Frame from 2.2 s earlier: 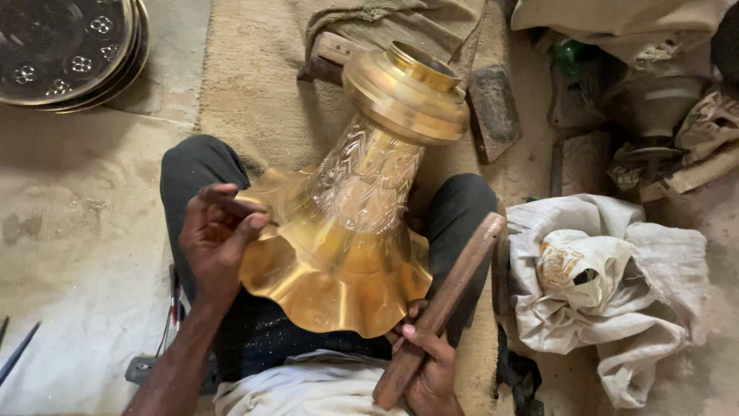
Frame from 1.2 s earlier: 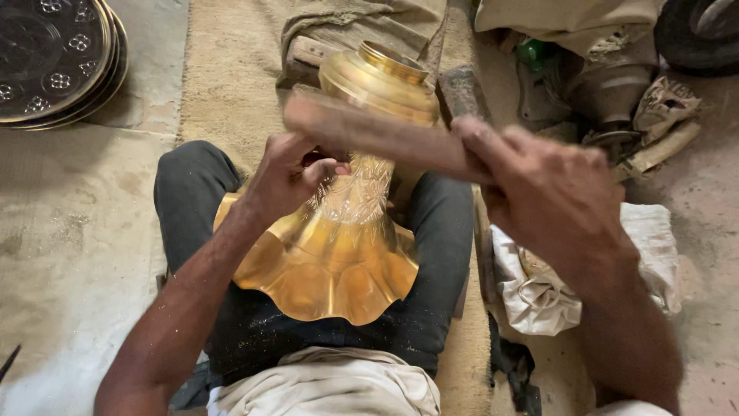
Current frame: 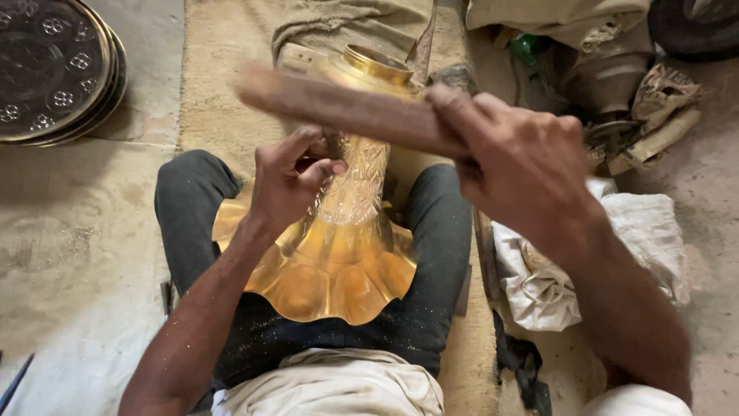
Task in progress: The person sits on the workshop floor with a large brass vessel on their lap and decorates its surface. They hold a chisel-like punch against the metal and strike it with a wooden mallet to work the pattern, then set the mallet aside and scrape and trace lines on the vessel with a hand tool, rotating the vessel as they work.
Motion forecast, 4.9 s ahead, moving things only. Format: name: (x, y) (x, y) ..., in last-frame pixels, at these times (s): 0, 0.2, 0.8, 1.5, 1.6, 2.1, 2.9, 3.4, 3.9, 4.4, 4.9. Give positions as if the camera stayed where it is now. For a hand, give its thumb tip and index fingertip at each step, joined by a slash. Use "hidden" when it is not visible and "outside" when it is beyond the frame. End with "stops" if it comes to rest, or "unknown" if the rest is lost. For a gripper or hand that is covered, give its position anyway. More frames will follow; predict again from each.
wooden mallet stick: (375, 116) (379, 127) (385, 126) (402, 141) (421, 136) (433, 182) (495, 185) (486, 188) (510, 188) (498, 189) (518, 192)
small metal chisel punch: (333, 148) (328, 151) (330, 147) (318, 151) (296, 121) (388, 197) stops
left hand: (329, 155)/(338, 129) (336, 160)/(332, 129) (340, 155)/(335, 131) (334, 143)/(337, 128) (317, 139)/(297, 103) (371, 205)/(407, 185) (365, 200)/(398, 184) (370, 209)/(395, 187) (376, 202)/(400, 184) stops
right hand: (461, 147)/(441, 97) (463, 161)/(441, 106) (473, 160)/(457, 119) (486, 185)/(466, 130) (471, 182)/(484, 127) (420, 231)/(445, 208) (443, 216)/(459, 209) stops

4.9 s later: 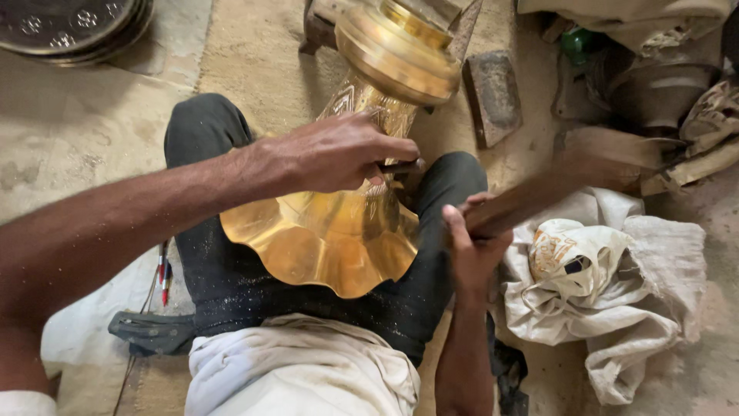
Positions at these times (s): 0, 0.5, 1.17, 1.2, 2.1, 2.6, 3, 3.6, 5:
wooden mallet stick: (540, 191) (522, 185) (447, 187) (464, 185) (541, 201) (532, 195) (503, 180) (559, 200) (509, 167)
right hand: (455, 206)/(477, 198) (457, 207)/(473, 205) (454, 208)/(468, 203) (455, 208)/(468, 203) (454, 209)/(473, 199) (453, 209)/(472, 202) (460, 204)/(471, 204) (460, 206)/(477, 204) (468, 198)/(482, 200)

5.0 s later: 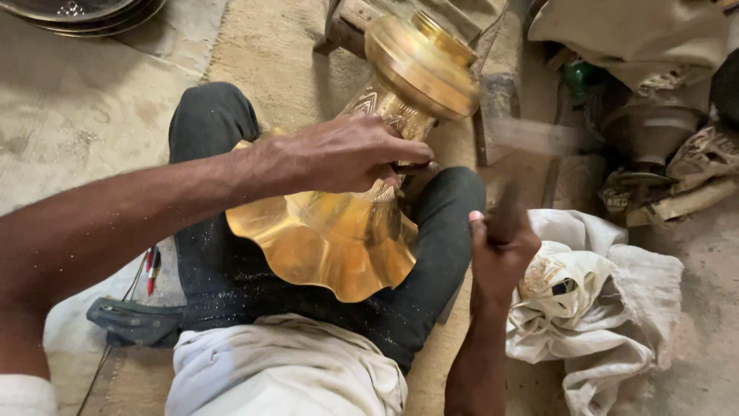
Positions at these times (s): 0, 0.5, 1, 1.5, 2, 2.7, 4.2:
wooden mallet stick: (516, 187) (492, 185) (491, 179) (472, 178) (463, 179) (600, 201) (489, 145)
small metal chisel punch: (412, 169) (410, 168) (411, 166) (409, 166) (400, 163) (407, 156) (400, 146)
left hand: (398, 170)/(428, 160) (397, 170)/(429, 157) (398, 171)/(430, 154) (392, 164)/(429, 152) (393, 163)/(427, 152) (397, 161)/(422, 147) (393, 164)/(408, 143)
right hand: (473, 214)/(487, 217) (471, 211)/(489, 209) (477, 208)/(492, 208) (484, 217)/(492, 198) (488, 215)/(494, 200) (496, 207)/(514, 201) (519, 192)/(527, 179)

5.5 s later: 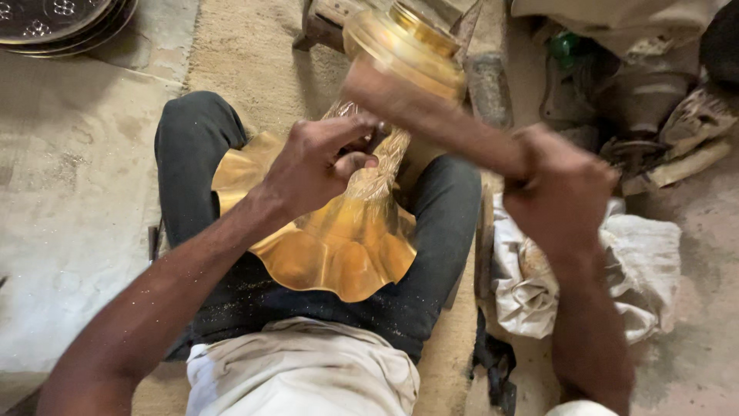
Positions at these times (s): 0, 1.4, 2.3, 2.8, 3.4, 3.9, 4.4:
wooden mallet stick: (450, 127) (458, 77) (418, 66) (420, 130) (429, 72) (424, 84) (428, 134)
small metal chisel punch: (372, 139) (356, 136) (345, 136) (343, 144) (342, 136) (341, 136) (336, 144)
left hand: (376, 160)/(381, 125) (368, 152)/(365, 126) (361, 153)/(350, 122) (357, 156)/(346, 131) (359, 152)/(350, 131) (358, 151)/(348, 133) (351, 150)/(342, 137)
right hand: (511, 150)/(515, 140) (498, 137)/(501, 111) (483, 150)/(487, 103) (487, 170)/(485, 146) (468, 148)/(484, 113) (476, 162)/(486, 131) (490, 162)/(491, 144)

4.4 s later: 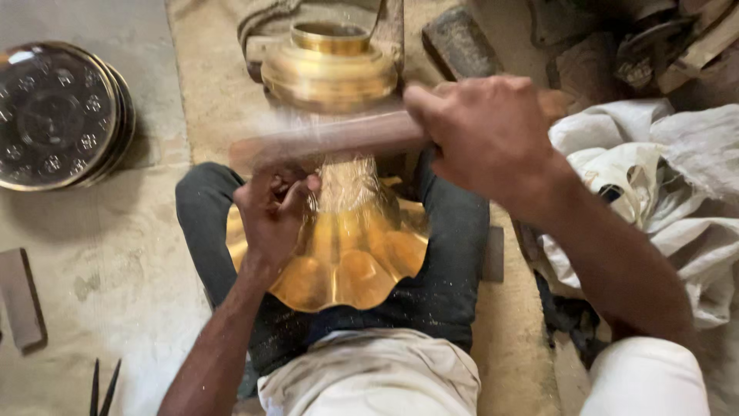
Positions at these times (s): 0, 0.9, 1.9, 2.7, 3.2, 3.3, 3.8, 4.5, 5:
wooden mallet stick: (375, 131) (327, 90) (389, 131) (443, 211) (449, 199) (433, 215) (437, 208) (427, 197) (429, 185)
small metal chisel punch: (297, 173) (293, 171) (294, 175) (355, 170) (355, 168) (350, 170) (351, 166) (341, 161) (330, 159)
left hand: (313, 173)/(299, 165) (315, 175)/(297, 166) (309, 180)/(296, 165) (354, 188)/(361, 158) (356, 186)/(358, 167) (354, 185)/(358, 167) (348, 181)/(356, 159) (330, 173)/(347, 147) (340, 171)/(344, 154)
right hand: (447, 133)/(439, 115) (445, 126)/(422, 99) (471, 133)/(457, 111) (445, 272)/(451, 244) (458, 269)/(475, 246) (452, 278)/(477, 253) (451, 272)/(474, 253) (452, 266)/(463, 236) (457, 257)/(467, 226)

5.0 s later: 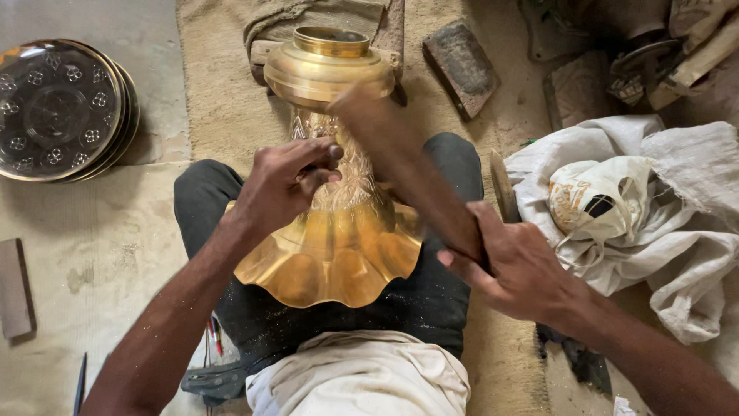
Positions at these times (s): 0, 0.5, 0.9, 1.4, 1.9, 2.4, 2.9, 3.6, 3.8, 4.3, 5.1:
wooden mallet stick: (421, 185) (408, 178) (385, 178) (368, 182) (370, 184) (366, 178) (355, 175) (490, 123) (562, 138) (506, 206) (506, 206)
small metal chisel punch: (327, 157) (318, 155) (294, 170) (285, 178) (284, 174) (285, 175) (282, 178) (65, 183) (88, 174) (340, 291) (217, 241)
left hand: (335, 169)/(340, 153) (325, 164)/(329, 140) (310, 167)/(312, 156) (308, 170)/(311, 157) (306, 171)/(304, 156) (301, 173)/(308, 158) (302, 175)/(300, 163) (61, 206)/(76, 189) (110, 209)/(94, 187) (348, 299)/(346, 277) (235, 236)/(207, 226)
right hand: (447, 256)/(458, 227) (449, 249)/(458, 217) (445, 244)/(462, 221) (439, 242)/(447, 220) (444, 243)/(458, 228) (439, 240)/(461, 217) (424, 246)/(452, 211) (475, 218)/(481, 193) (502, 200)/(515, 196) (452, 200)/(454, 181) (306, 167)/(354, 110)

